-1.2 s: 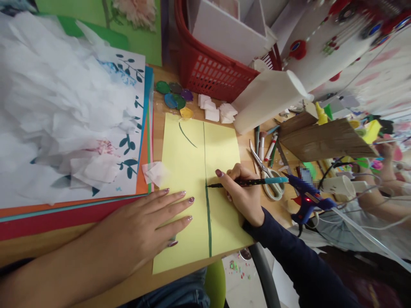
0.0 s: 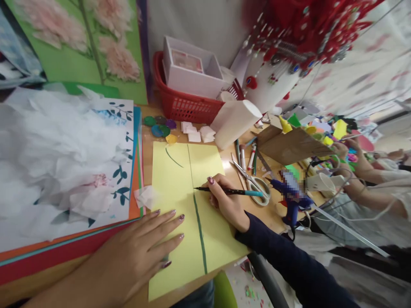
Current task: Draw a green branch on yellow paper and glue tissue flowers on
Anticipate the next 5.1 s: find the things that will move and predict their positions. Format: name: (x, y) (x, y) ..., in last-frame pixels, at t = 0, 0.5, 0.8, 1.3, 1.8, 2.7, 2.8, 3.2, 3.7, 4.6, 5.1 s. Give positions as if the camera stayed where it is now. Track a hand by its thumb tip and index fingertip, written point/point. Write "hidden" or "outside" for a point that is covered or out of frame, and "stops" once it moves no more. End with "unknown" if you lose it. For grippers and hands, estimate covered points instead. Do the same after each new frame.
black brush pen with teal cap: (230, 191) (246, 186) (236, 167) (219, 171) stops
right hand: (209, 179)/(208, 191) (205, 183)/(219, 185) (198, 171)/(213, 170) (197, 183)/(209, 185) (197, 179)/(208, 184) stops

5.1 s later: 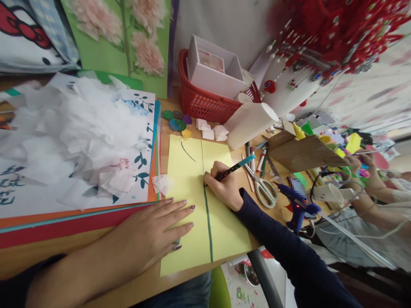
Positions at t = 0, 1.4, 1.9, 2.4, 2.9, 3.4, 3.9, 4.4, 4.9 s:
black brush pen with teal cap: (231, 169) (239, 172) (234, 167) (234, 172) stops
right hand: (207, 173)/(219, 180) (209, 161)/(217, 171) (206, 174)/(218, 178) (204, 179)/(218, 184) (206, 178)/(219, 183) (204, 178)/(218, 184) (205, 177)/(218, 182) (204, 179)/(217, 184) (205, 180)/(218, 186)

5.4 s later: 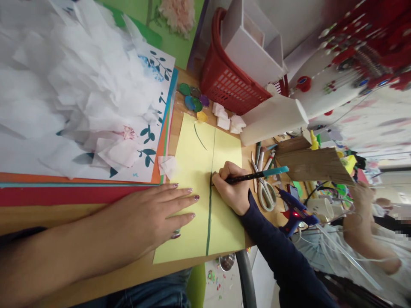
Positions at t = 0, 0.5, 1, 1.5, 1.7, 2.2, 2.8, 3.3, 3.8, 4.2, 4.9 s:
black brush pen with teal cap: (250, 176) (253, 184) (254, 179) (251, 174) (249, 164) (249, 164) stops
right hand: (214, 176)/(227, 185) (214, 183)/(229, 193) (217, 175)/(231, 185) (214, 173)/(228, 181) (216, 165)/(228, 173) (216, 165)/(229, 173) (217, 160)/(228, 169) (217, 160)/(229, 169) (214, 164)/(228, 173) (216, 161)/(228, 170) (217, 159)/(228, 169)

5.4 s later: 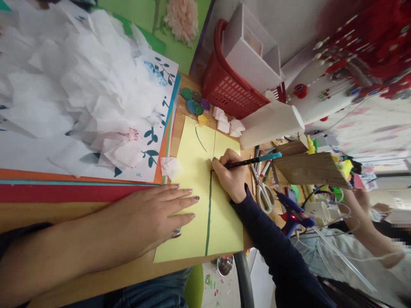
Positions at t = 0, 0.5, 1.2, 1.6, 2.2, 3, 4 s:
black brush pen with teal cap: (247, 162) (249, 161) (249, 164) (246, 163) (248, 164) (250, 166) (253, 186)
left hand: (182, 225)/(193, 219) (183, 224)/(195, 218) (178, 222)/(194, 219) (174, 221)/(197, 219) (174, 223)/(195, 219) (177, 224)/(196, 218) (176, 220)/(195, 217)
right hand: (215, 159)/(227, 169) (215, 154)/(226, 167) (219, 156)/(235, 169) (221, 157)/(232, 169) (225, 152)/(234, 167) (224, 159)/(234, 172) (226, 174)/(228, 172)

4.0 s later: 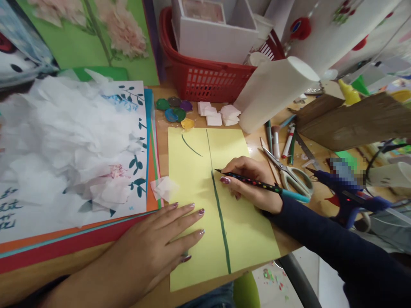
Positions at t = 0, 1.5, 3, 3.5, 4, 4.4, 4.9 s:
black brush pen with teal cap: (260, 184) (257, 171) (261, 173) (248, 158) stops
left hand: (181, 243)/(204, 234) (174, 241)/(203, 236) (173, 241)/(201, 237) (181, 247)/(203, 237) stops
right hand: (222, 179)/(226, 175) (225, 165)/(244, 178) (226, 170)/(247, 182) (232, 155)/(234, 161) (231, 147)/(240, 164) stops

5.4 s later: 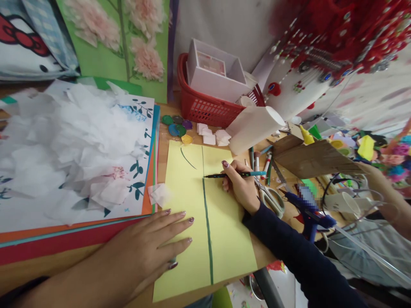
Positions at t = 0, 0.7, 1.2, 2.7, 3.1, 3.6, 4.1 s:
yellow paper sheet: (204, 211) (204, 211) (204, 211) (204, 211) (204, 211) (204, 221) (203, 227)
left hand: (168, 252)/(192, 244) (168, 253)/(194, 245) (167, 253)/(192, 245) (167, 254)/(193, 245) (169, 253)/(193, 244) (166, 261)/(193, 259) (159, 250)/(193, 251)
right hand: (224, 163)/(228, 178) (224, 161)/(228, 176) (226, 160)/(227, 175) (223, 160)/(226, 175) (223, 160)/(226, 174) (228, 162)/(223, 166) (220, 169)/(233, 182)

